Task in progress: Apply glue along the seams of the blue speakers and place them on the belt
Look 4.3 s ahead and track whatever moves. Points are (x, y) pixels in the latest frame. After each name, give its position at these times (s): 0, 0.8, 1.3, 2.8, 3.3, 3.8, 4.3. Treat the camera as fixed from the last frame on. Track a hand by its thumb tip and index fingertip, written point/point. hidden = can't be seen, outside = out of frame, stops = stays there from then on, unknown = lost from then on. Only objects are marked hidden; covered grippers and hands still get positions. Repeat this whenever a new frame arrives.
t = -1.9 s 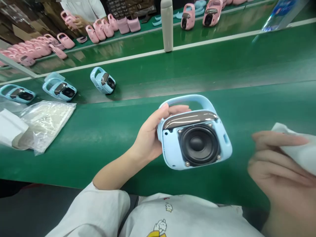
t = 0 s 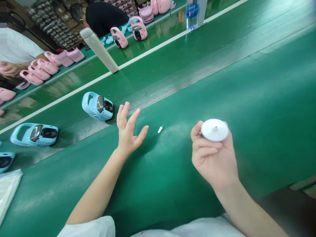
white glue tube: (214, 130) (215, 131) (216, 132) (207, 135) stops
small white glue cap: (160, 130) (160, 130) (160, 130) (193, 137) (194, 136) (186, 127) (193, 134)
left hand: (147, 128)/(140, 111) (148, 128)/(144, 114) (164, 133)/(159, 130) (189, 143)/(196, 142) (192, 143)/(196, 141) (182, 137)/(184, 133) (191, 143)/(196, 139)
right hand: (225, 125)/(203, 126) (224, 124)/(202, 125) (230, 125)/(206, 127) (220, 123)/(194, 128) (219, 123)/(194, 128) (218, 122)/(196, 129) (217, 122)/(194, 128)

